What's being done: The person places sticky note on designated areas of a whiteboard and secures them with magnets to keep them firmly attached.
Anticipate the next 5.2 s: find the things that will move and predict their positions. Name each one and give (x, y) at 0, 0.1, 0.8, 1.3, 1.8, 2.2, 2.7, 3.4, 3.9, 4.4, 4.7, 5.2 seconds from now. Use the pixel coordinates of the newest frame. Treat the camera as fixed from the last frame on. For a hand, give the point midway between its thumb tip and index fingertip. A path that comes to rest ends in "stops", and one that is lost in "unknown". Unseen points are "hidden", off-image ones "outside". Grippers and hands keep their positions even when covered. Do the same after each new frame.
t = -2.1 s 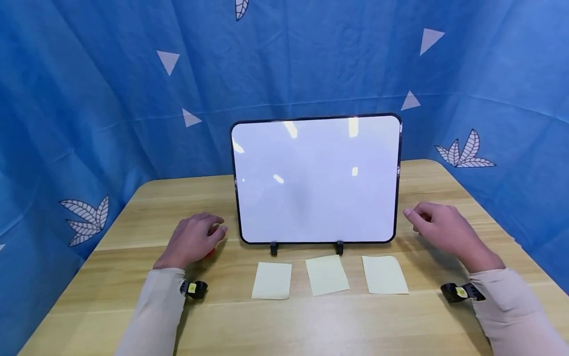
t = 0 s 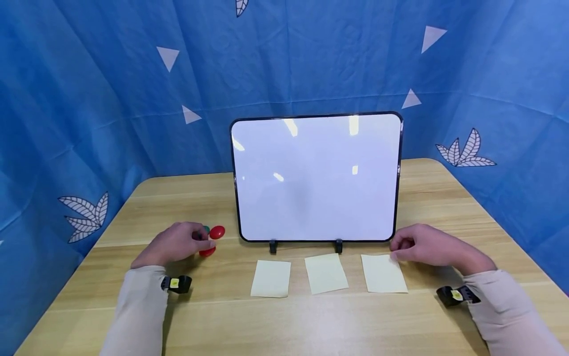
yellow sticky note: (384, 274) (384, 274) (385, 273) (391, 270) (392, 269) (386, 261) (381, 248) (379, 236) (378, 222) (377, 220) (376, 220) (378, 211)
round red magnet: (206, 250) (206, 250) (208, 247) (208, 247) (208, 248) (208, 247) (208, 246) (207, 238) (210, 230) (216, 225) (218, 218) (219, 210)
left hand: (207, 247) (207, 248) (207, 252) (205, 253) (204, 254) (205, 254) (205, 253) (206, 244) (209, 235) (216, 229) (218, 222) (219, 214)
right hand: (390, 257) (389, 257) (391, 260) (394, 260) (398, 257) (398, 251) (394, 244) (391, 230) (390, 220) (390, 218) (387, 215) (388, 203)

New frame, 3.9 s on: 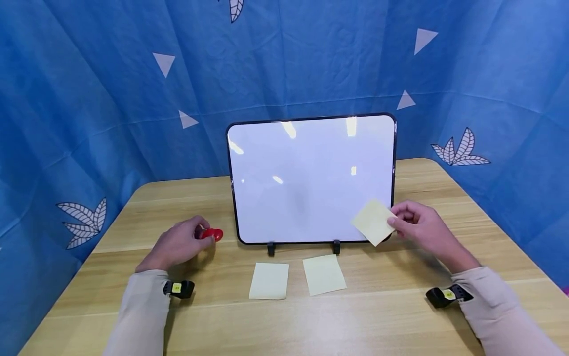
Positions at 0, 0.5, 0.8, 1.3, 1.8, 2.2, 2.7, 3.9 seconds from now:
yellow sticky note: (374, 222) (373, 220) (372, 220) (374, 211) (372, 208) (375, 203) stops
round red magnet: (208, 233) (214, 228) (216, 221) (217, 213) (228, 203) (248, 202) (273, 199) (325, 199)
left hand: (207, 238) (214, 232) (216, 225) (217, 216) (229, 207) (249, 207) (273, 202) (326, 203)
right hand: (387, 220) (386, 218) (383, 214) (384, 203) (380, 199) (381, 191) stops

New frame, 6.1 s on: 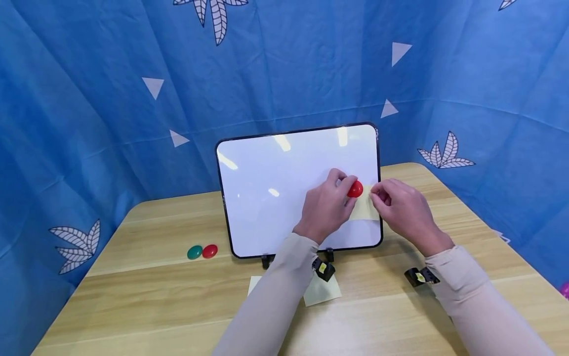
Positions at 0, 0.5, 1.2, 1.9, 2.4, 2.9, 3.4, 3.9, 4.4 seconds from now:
left hand: (354, 191) (360, 189) (361, 188) (361, 188) (362, 187) (356, 189) (349, 203) (344, 218) (332, 231)
right hand: (370, 196) (372, 195) (372, 195) (373, 194) (373, 192) (374, 192) (372, 195) (349, 208) (336, 224)

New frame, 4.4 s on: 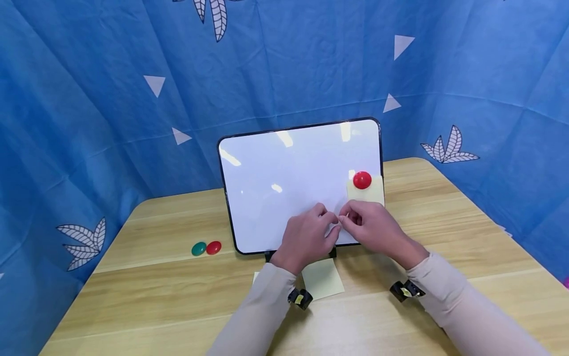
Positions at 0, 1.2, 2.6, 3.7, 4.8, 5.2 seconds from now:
left hand: (334, 227) (283, 235) (211, 214) (205, 244) (215, 249) (215, 247)
right hand: (337, 221) (321, 260) (324, 271) (330, 273) stops

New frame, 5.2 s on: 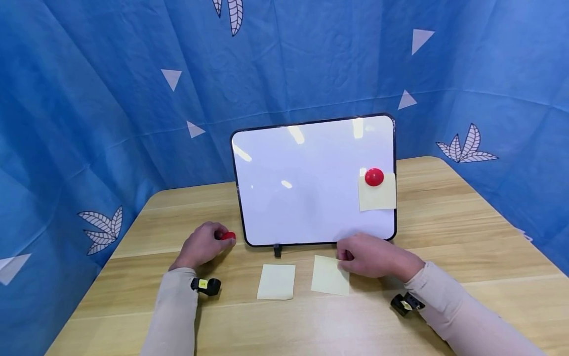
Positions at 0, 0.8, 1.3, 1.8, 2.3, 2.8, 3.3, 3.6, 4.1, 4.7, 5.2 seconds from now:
yellow sticky note: (331, 275) (329, 264) (327, 257) (325, 253) (325, 249) (325, 244) (325, 238) (327, 234) (329, 231) (328, 215) (330, 199)
round red magnet: (228, 236) (229, 229) (229, 226) (231, 224) (232, 221) (232, 217) (230, 212) (230, 208) (236, 207) (252, 199) (264, 192)
left hand: (226, 239) (227, 232) (228, 229) (229, 228) (230, 224) (231, 219) (228, 214) (227, 209) (234, 208) (253, 204) (265, 196)
right hand: (338, 266) (338, 258) (334, 249) (329, 241) (328, 241) (328, 239) (330, 233) (332, 230) (334, 226) (333, 210) (331, 194)

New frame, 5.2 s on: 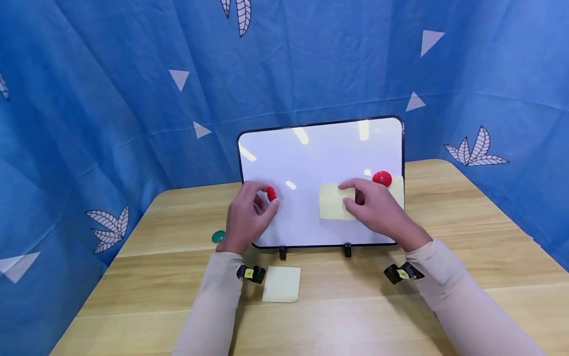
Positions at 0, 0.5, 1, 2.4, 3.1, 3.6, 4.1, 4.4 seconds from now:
round red magnet: (271, 194) (278, 183) (296, 179) (329, 180) (335, 181) (338, 178) stops
left hand: (272, 197) (279, 187) (297, 181) (328, 181) (334, 185) (338, 183) stops

